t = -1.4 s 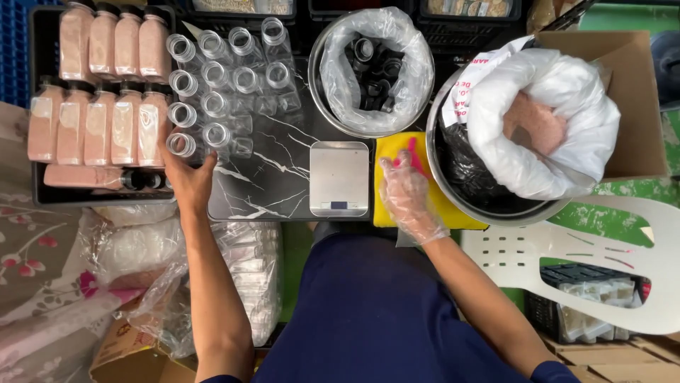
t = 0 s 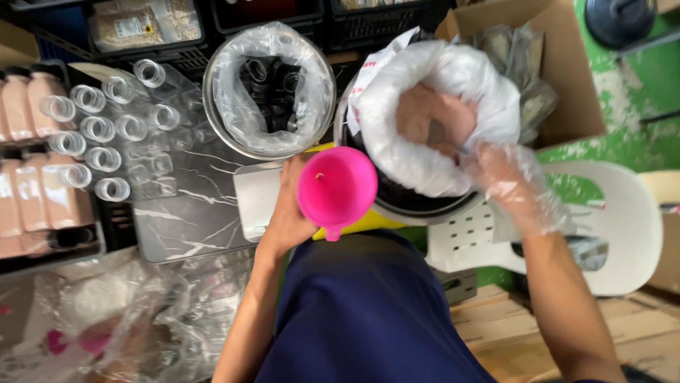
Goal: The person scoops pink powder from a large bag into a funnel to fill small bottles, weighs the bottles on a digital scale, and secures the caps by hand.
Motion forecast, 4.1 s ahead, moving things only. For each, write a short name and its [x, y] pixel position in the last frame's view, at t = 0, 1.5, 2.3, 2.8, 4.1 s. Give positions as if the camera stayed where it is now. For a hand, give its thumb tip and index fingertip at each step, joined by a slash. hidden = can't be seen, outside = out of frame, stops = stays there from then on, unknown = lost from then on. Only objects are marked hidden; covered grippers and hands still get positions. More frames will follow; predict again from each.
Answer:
pink plastic funnel: [337, 188] [375, 126] [324, 156] [339, 147] [334, 150]
long metal spoon: [455, 152] [425, 138] [436, 110] [452, 111] [482, 114]
clear square plastic bottle: hidden [351, 155] [331, 171] [321, 179] hidden
left hand: [341, 211]/[328, 174] [377, 167]/[352, 134] [339, 176]/[322, 138] [341, 172]/[323, 140] [345, 175]/[313, 130]
right hand: [466, 165]/[477, 158] [450, 149]/[425, 139] [473, 109]/[450, 108] [489, 99]/[481, 103] [533, 143]/[594, 146]

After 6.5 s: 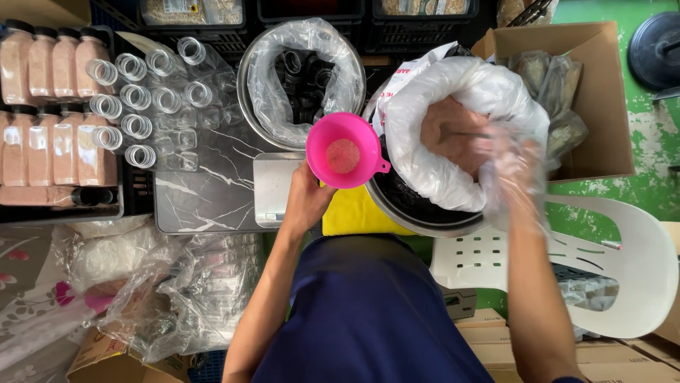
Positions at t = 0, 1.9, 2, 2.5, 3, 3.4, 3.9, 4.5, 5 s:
pink plastic funnel: [343, 151] [334, 149] [334, 141] [352, 135] [402, 145] [407, 139] [353, 142] [357, 148] [385, 144]
long metal spoon: [467, 134] [526, 122] [526, 127] [456, 136] [512, 134] [466, 148] [538, 115] [471, 128] [493, 131]
clear square plastic bottle: hidden hidden hidden hidden [363, 163] [367, 168] hidden hidden [347, 163]
left hand: [350, 176]/[340, 154] [343, 177]/[339, 157] [348, 173]/[340, 156] [357, 170]/[348, 145] [381, 173]/[370, 142] [394, 172]/[380, 156] [354, 169]/[347, 147] [361, 178]/[356, 154] [373, 172]/[365, 142]
right hand: [520, 140]/[516, 139] [641, 154]/[596, 140] [625, 152]/[591, 149] [491, 119]/[473, 119] [578, 130]/[574, 132] [533, 143]/[507, 148] outside/[638, 140] [513, 122]/[495, 122] [556, 127]/[540, 128]

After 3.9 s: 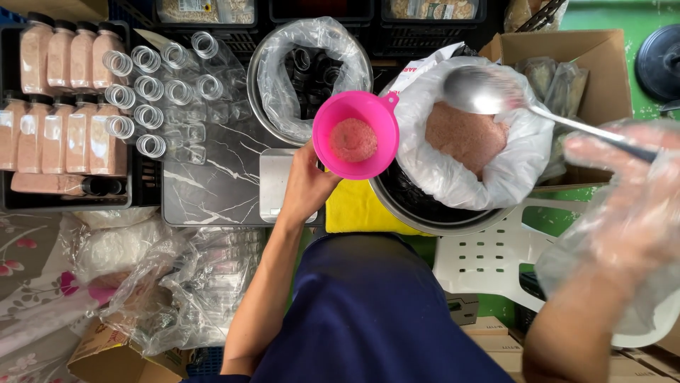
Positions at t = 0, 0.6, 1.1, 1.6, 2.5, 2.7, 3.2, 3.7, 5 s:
pink plastic funnel: [355, 135] [358, 142] [387, 138] [386, 126] [368, 129] [375, 129] [398, 135] [281, 154] [263, 159]
long metal spoon: [537, 110] [472, 127] [494, 129] [435, 144] [474, 128] [481, 133] [482, 122] [305, 149] [257, 182]
clear square plastic bottle: hidden hidden [348, 156] [356, 160] [333, 157] [338, 155] [358, 156] hidden hidden
left hand: [355, 162]/[349, 140] [361, 172]/[357, 148] [374, 166]/[366, 137] [383, 164]/[374, 157] [361, 162]/[356, 140] [369, 161]/[364, 143] [383, 164]/[372, 135] [298, 180]/[286, 163] [275, 186]/[250, 143]
right hand: [679, 155]/[636, 134] [514, 120]/[496, 121] [556, 126]/[540, 127] [525, 177]/[482, 198] [528, 124]/[509, 126] [539, 127]/[517, 129] [557, 96]/[551, 101] [338, 112]/[327, 132] [274, 192]/[263, 189]

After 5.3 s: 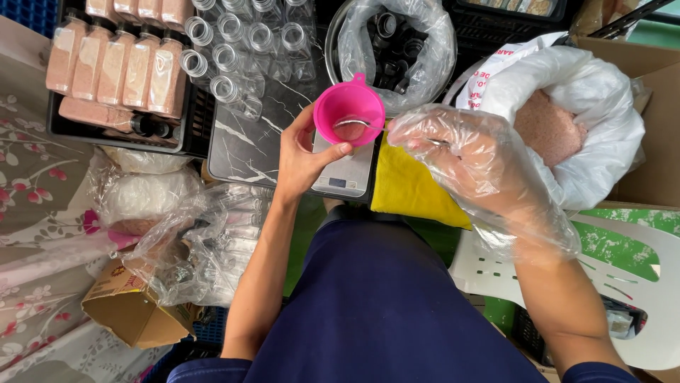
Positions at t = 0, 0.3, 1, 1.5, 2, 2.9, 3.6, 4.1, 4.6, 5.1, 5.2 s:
pink plastic funnel: [348, 115] [347, 113] [350, 115] [354, 117] [317, 101] [423, 93] [449, 102] [463, 104] [391, 96] [346, 118] [345, 117]
long metal spoon: [385, 129] [385, 119] [385, 127] [397, 114] [594, 81] [557, 127] [580, 140] [587, 149] [600, 119] [440, 105] [421, 106]
left hand: [351, 145]/[333, 98] [350, 146]/[334, 95] [350, 148]/[333, 94] [356, 150]/[339, 95] [318, 129]/[299, 79] [429, 133]/[406, 74] [460, 140]/[424, 84] [476, 140]/[441, 80] [396, 139]/[375, 72] [348, 156]/[338, 91] [346, 155]/[338, 91]
right hand: [411, 137]/[396, 134] [409, 134]/[396, 131] [410, 131]/[398, 128] [445, 102]/[431, 113] outside/[658, 107] [620, 124]/[588, 132] [642, 134]/[612, 141] [651, 146]/[626, 153] outside/[669, 132] [530, 86]/[506, 100] [501, 87]/[479, 101]

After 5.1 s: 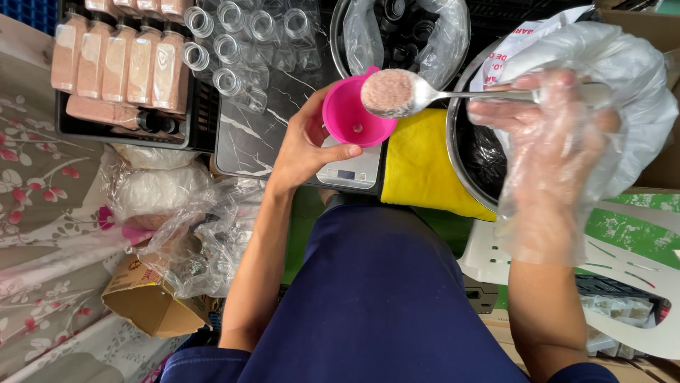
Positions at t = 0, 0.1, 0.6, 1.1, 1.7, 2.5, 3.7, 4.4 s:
pink plastic funnel: [358, 111] [357, 110] [359, 105] [358, 104] [358, 100] [347, 91] [590, 67] [595, 91]
long metal spoon: [459, 95] [438, 97] [419, 100] [420, 99] [431, 91] [481, 79] [606, 145] outside
left hand: [360, 151]/[348, 83] [359, 150]/[348, 83] [361, 144]/[350, 82] [361, 143]/[350, 79] [359, 141]/[350, 74] [344, 125]/[334, 68] [570, 113]/[550, 34] [593, 139]/[546, 57]
right hand: [560, 72]/[532, 88] [528, 75]/[502, 90] [476, 72]/[450, 90] [485, 66]/[455, 90] [518, 57]/[483, 82] [573, 70]/[562, 72] [646, 167]/[624, 159] outside/[679, 173]

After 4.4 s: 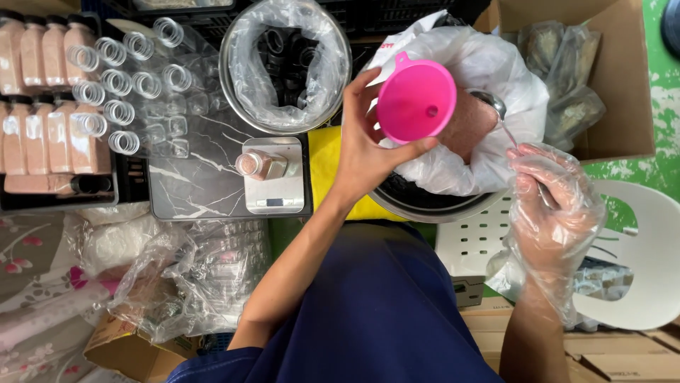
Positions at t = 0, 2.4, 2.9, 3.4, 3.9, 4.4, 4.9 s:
pink plastic funnel: [416, 102] [340, 179] stops
long metal spoon: [509, 132] [446, 140] [495, 129] [461, 137] [516, 145] [525, 143] [521, 125]
clear square plastic bottle: [262, 165] [262, 165] [266, 166] [303, 157] [406, 128] [415, 117] [408, 116]
left hand: [430, 147]/[379, 74] [217, 194]/[174, 156] [289, 186]/[266, 140] [303, 184]/[291, 128] [383, 158]/[384, 104] [393, 152]/[386, 102] [389, 151]/[380, 88]
right hand: [521, 170]/[516, 165] [470, 157]/[466, 162] [515, 165]/[530, 157] [517, 181]/[507, 184] [554, 207]/[560, 196] [574, 186]/[562, 185] [564, 169]/[560, 168]

